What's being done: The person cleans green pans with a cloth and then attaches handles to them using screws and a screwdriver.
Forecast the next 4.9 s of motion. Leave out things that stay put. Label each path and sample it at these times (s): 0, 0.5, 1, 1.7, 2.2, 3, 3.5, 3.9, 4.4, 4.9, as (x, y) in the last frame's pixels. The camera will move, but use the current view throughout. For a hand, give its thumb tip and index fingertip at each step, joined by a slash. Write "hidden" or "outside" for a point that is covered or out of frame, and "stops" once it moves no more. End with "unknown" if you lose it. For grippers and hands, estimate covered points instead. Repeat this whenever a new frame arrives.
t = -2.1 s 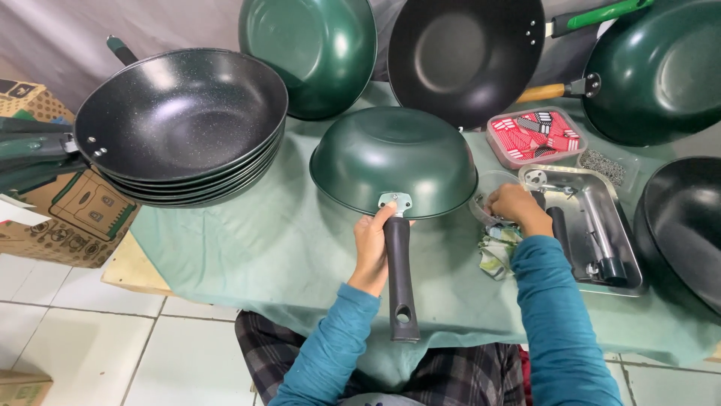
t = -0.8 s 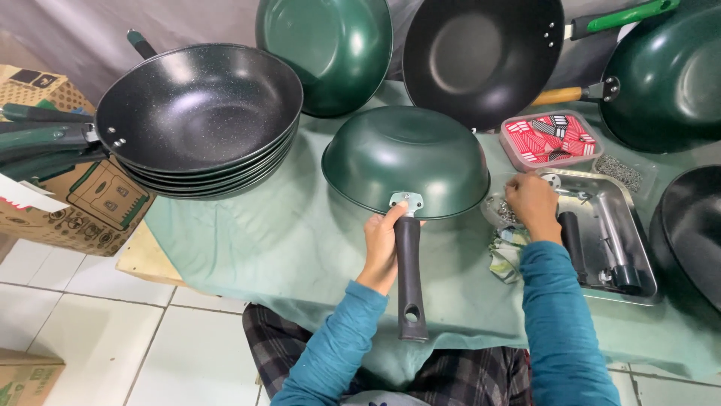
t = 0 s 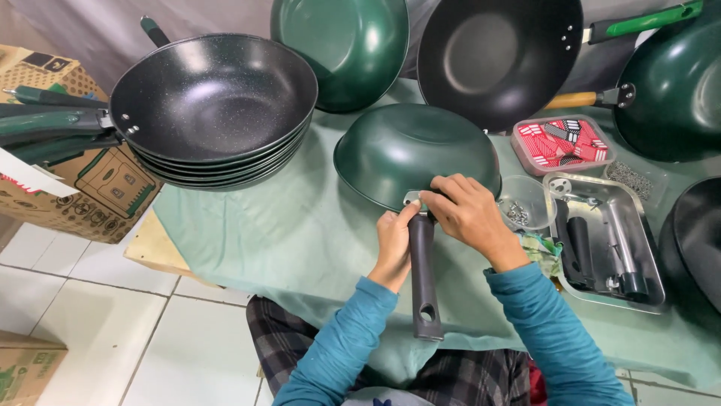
right hand: (430, 194)/(427, 199) (423, 191)/(424, 194) (423, 196)/(432, 198) (421, 196)/(435, 203) (429, 193)/(433, 198) (428, 193)/(433, 201) (446, 193)/(442, 205) (450, 195)/(436, 205) (450, 197)/(438, 211) (434, 195)/(427, 196)

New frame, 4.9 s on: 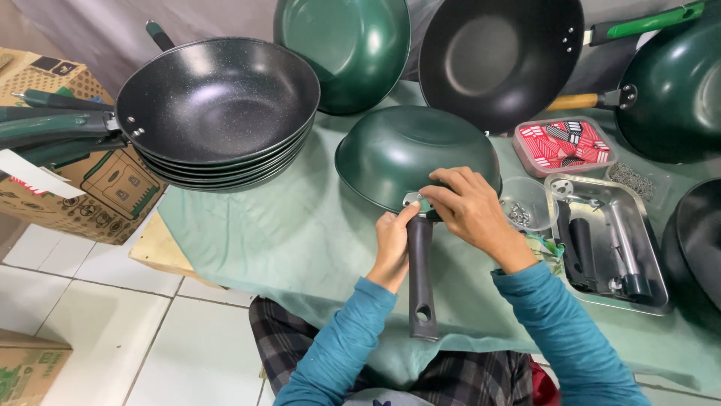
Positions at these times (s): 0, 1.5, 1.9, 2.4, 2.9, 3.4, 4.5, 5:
black pan handle with metal bracket: (420, 271) (409, 275) (412, 278) (410, 279) (411, 279) (410, 273) (414, 274) (406, 273)
left hand: (422, 199)/(409, 216) (415, 207)/(402, 222) (417, 210)/(400, 227) (415, 212)/(400, 226) (417, 211)/(402, 225) (415, 208)/(400, 220) stops
right hand: (434, 194)/(427, 195) (471, 178)/(470, 173) (520, 217)/(522, 214) (532, 207)/(531, 211) (519, 208)/(524, 208) (512, 208)/(511, 203) (433, 232)/(433, 209) (429, 237)/(429, 213)

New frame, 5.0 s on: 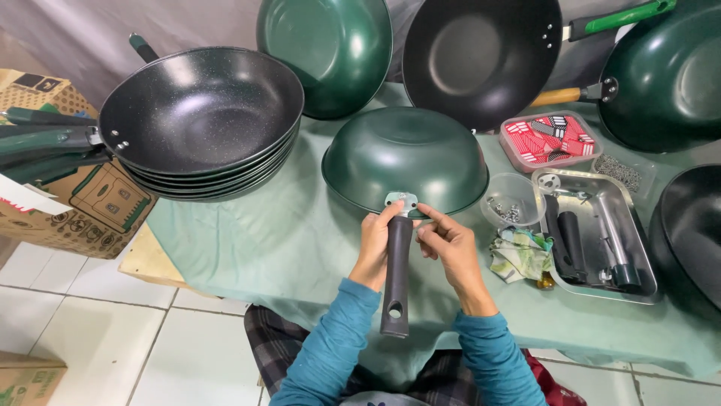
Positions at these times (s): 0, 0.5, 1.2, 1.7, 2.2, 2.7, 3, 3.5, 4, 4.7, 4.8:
right hand: (420, 233)/(419, 209) (435, 234)/(433, 223) (414, 201)/(415, 193) (410, 205)/(411, 193) (412, 205)/(411, 190) (410, 201)/(410, 188) (410, 202)/(410, 187) (434, 197)/(421, 190) (441, 195)/(427, 195) (511, 185)/(510, 183) (503, 196)/(506, 196)

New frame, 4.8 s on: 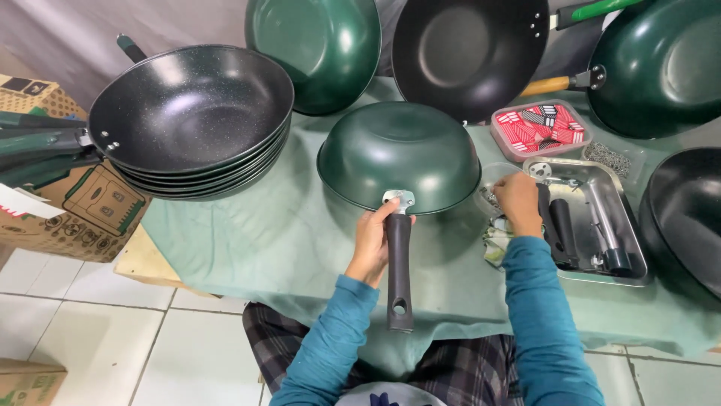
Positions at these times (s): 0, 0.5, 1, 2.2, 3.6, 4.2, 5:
right hand: (495, 190)/(498, 190) (501, 189)/(503, 192) (419, 205)/(420, 205) (404, 211)/(410, 204) (409, 208)/(408, 206) (420, 206)/(417, 199) (496, 186)/(494, 186)

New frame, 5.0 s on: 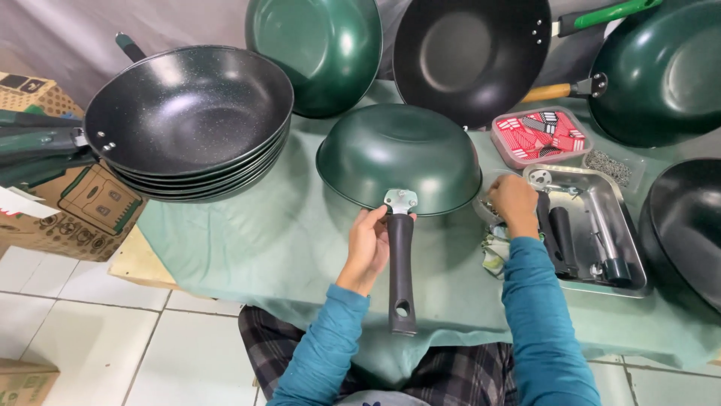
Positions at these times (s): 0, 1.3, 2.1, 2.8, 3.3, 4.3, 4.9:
right hand: (495, 191)/(493, 191) (394, 196)/(394, 188) (401, 209)/(399, 210) (435, 208)/(428, 216) (500, 192)/(498, 187) (498, 201)/(493, 200) (507, 192)/(506, 194)

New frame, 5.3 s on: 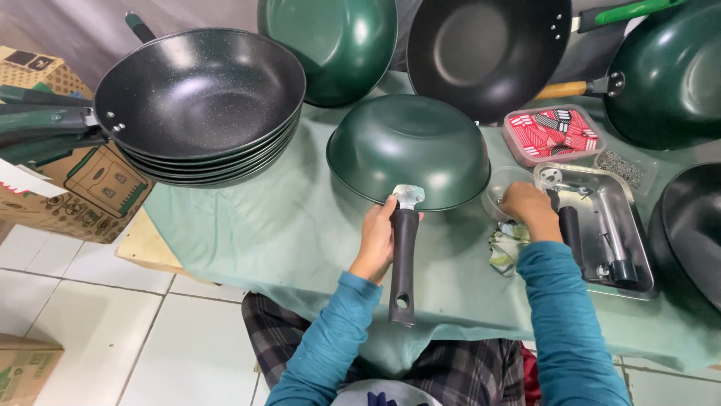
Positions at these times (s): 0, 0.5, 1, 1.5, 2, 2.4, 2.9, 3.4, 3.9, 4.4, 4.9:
right hand: (506, 207)/(508, 206) (513, 201)/(516, 202) (513, 205)/(515, 205) (506, 178)/(511, 171) (406, 198)/(399, 196) (399, 201)/(396, 203) (397, 198)/(397, 202) (398, 202)/(401, 204) (399, 199)/(400, 206) (399, 200)/(401, 206) (399, 199)/(406, 203)

